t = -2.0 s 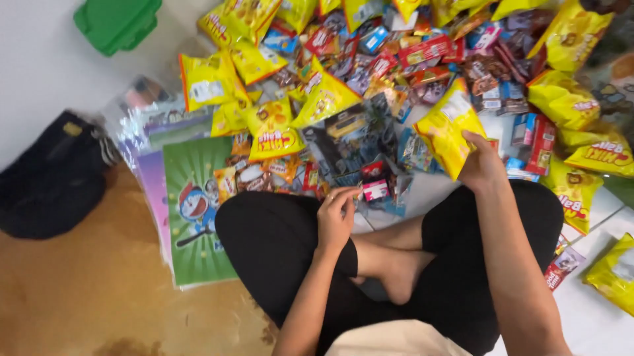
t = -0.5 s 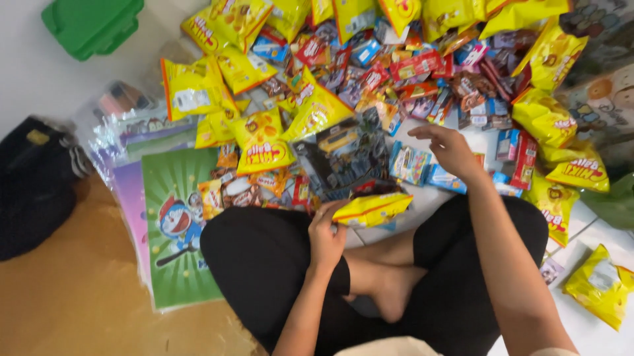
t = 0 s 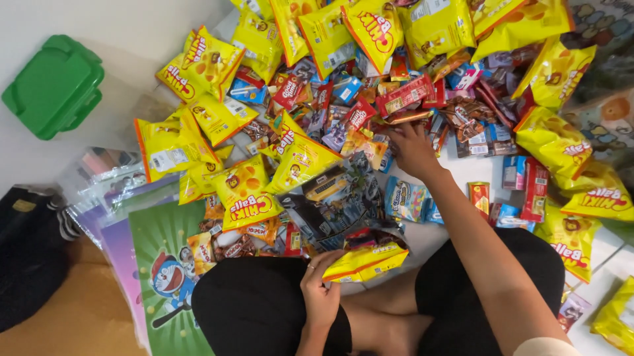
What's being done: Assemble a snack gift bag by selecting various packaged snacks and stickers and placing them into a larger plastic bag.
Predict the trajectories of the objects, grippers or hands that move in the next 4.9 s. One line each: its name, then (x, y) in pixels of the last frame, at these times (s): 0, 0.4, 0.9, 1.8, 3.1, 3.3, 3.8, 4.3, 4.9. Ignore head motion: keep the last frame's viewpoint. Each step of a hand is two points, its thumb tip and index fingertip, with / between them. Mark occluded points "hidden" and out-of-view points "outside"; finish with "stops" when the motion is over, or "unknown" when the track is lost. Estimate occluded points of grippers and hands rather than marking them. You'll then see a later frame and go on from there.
Spider-Man plastic gift bag: (339, 206) (339, 207) (331, 214) (332, 221) (376, 290) outside (379, 325) (331, 185) outside
yellow Chiki Balls bag: (366, 263) (366, 261) (369, 263) (371, 271) (362, 322) outside (333, 239) (319, 179) (562, 280)
small dark candy packet: hidden (395, 148) (427, 193) (425, 245) hidden hidden hidden hidden hidden
left hand: (334, 270)/(342, 250) (332, 271)/(342, 251) (337, 271)/(339, 260) (335, 278)/(341, 265) (268, 339)/(284, 321) outside (276, 326)/(298, 317) (335, 257)/(307, 229) (349, 293)/(338, 260)
right hand: (399, 150)/(381, 131) (404, 153)/(400, 147) (427, 206)/(426, 186) (423, 249)/(421, 236) (476, 303)/(433, 250) outside/(529, 354) (445, 315)/(475, 213) (365, 231)/(374, 196) (597, 327)/(623, 297)

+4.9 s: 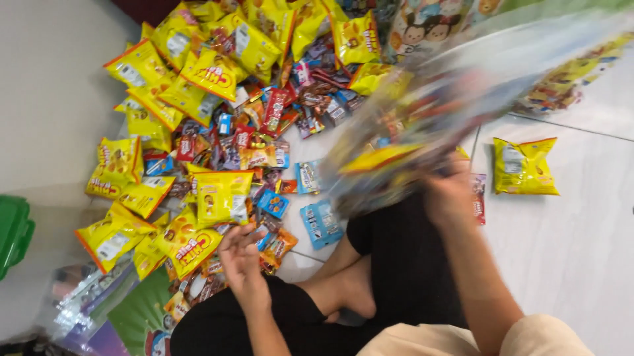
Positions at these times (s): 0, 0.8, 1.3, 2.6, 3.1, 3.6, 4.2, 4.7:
Spider-Man plastic gift bag: (446, 109) (525, 118) stops
yellow Chiki Balls bag: (524, 166) (524, 166) (506, 172) (315, 138) stops
green Doraemon gift bag: (144, 316) (144, 316) (144, 316) (164, 335) (137, 285) (264, 196) (266, 198) (267, 190)
left hand: (251, 247)/(238, 231) (239, 273)/(231, 265) (251, 263)/(244, 252) (148, 346)/(139, 350) (140, 303)/(132, 291) (264, 239)/(273, 238) (297, 262)/(289, 236) (259, 243)/(256, 241)
right hand: (412, 173)/(422, 147) (576, 108)/(623, 108) (498, 180)/(540, 170) unknown

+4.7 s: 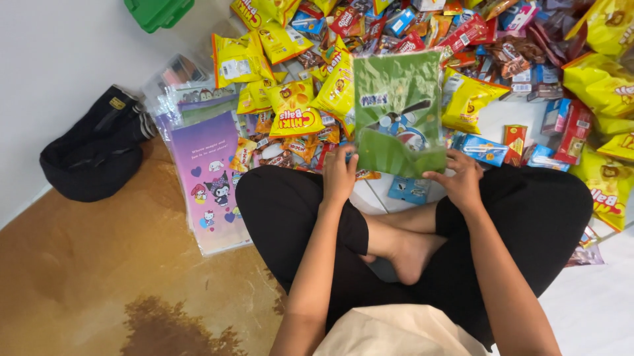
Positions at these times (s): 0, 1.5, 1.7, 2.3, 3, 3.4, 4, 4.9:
green Doraemon gift bag: (399, 114) (389, 116) (390, 114) (386, 113) (383, 117) (382, 120) (381, 117) (381, 123)
blue milk carton: (482, 149) (470, 145) (396, 157) (379, 172) (378, 179) stops
red and orange wafer packet: (514, 143) (514, 143) (514, 143) (514, 143) (514, 143) (516, 131) (444, 159) (379, 159)
left hand: (356, 155)/(354, 151) (361, 177)/(377, 164) (366, 179)/(373, 173) (364, 175)/(374, 158) (363, 178)/(368, 156) (363, 181)/(366, 155) (363, 173)/(365, 152) (362, 173)/(365, 152)
right hand: (422, 172)/(430, 163) (457, 152)/(490, 114) (394, 171)/(398, 144) (376, 183)/(378, 162) (418, 138)/(416, 129) (487, 151)/(499, 134) (446, 159)/(460, 153) (488, 136)/(499, 117)

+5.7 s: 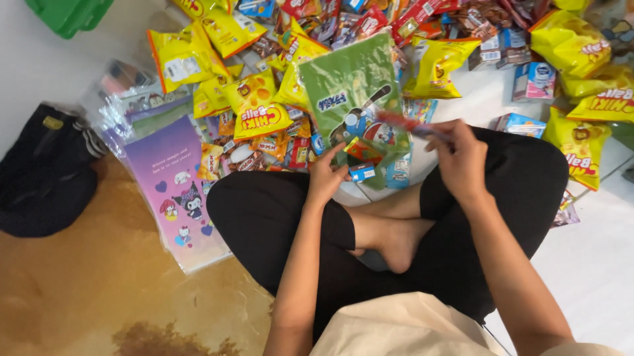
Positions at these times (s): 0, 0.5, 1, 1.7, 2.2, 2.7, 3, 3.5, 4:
yellow Chiki Balls bag: (438, 67) (438, 67) (438, 67) (438, 67) (438, 67) (438, 67) (438, 67) (433, 80) (453, 81)
long red snack packet: (411, 126) (367, 156) hidden hidden hidden hidden hidden hidden hidden
small orange-brown snack bar: hidden hidden hidden (399, 47) (416, 30) (346, 145) (358, 155) stops
right hand: (432, 136)/(435, 128) (376, 154)/(370, 156) (366, 147)/(367, 133) (391, 47)/(393, 58) (427, 31)/(433, 31) (352, 154)/(352, 156) (372, 117)/(377, 94) (421, 81)/(449, 79) (450, 85)/(469, 74)

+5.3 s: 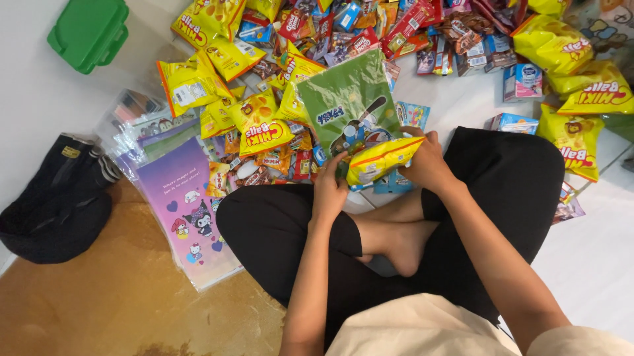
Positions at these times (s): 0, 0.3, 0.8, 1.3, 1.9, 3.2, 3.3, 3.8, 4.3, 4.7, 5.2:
yellow Chiki Balls bag: (382, 160) (376, 160) (356, 142) (372, 147) (347, 140) hidden hidden hidden hidden hidden (395, 168)
green Doraemon gift bag: (351, 107) (348, 106) (328, 104) (333, 111) (316, 102) (417, 216) (414, 199) (413, 183) (413, 197) (411, 163) (429, 156)
left hand: (341, 179)/(346, 150) (341, 178)/(341, 149) (336, 178)/(332, 155) (335, 179)/(340, 158) (314, 176)/(303, 137) (357, 243)/(352, 204) (324, 192)/(322, 154) (366, 108)/(363, 97) (363, 102)/(361, 95) (362, 96)/(362, 95) (355, 147)/(363, 139)
right hand: (396, 169)/(396, 134) (400, 161)/(400, 153) (391, 146)/(387, 135) (395, 146)/(397, 146) (423, 125)/(402, 108) (502, 203)/(485, 207) (511, 202)/(496, 203) (515, 210)/(489, 211) (519, 238)/(498, 223) (509, 170)/(497, 171) (510, 125)/(512, 135)

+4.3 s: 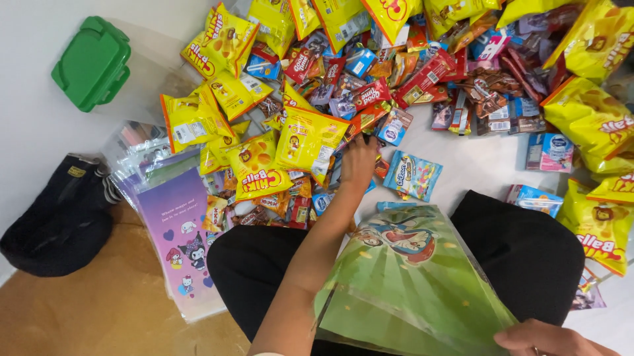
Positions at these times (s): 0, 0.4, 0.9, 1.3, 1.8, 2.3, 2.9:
yellow Chiki Balls bag: hidden hidden (379, 292) (369, 334) (385, 280) hidden hidden
green Doraemon gift bag: (408, 277) (401, 281) (418, 291) (402, 329) (381, 265) outside outside
left hand: (371, 148)/(370, 141) (371, 143)/(371, 141) (318, 338)/(325, 336) (352, 335)/(343, 319) (315, 315)/(316, 312) (229, 298)/(192, 261) (276, 245)/(248, 217)
right hand: (517, 355)/(497, 329) (506, 323)/(492, 319) (510, 292)/(510, 301) (496, 304)/(497, 310) (413, 266)/(430, 229) outside outside

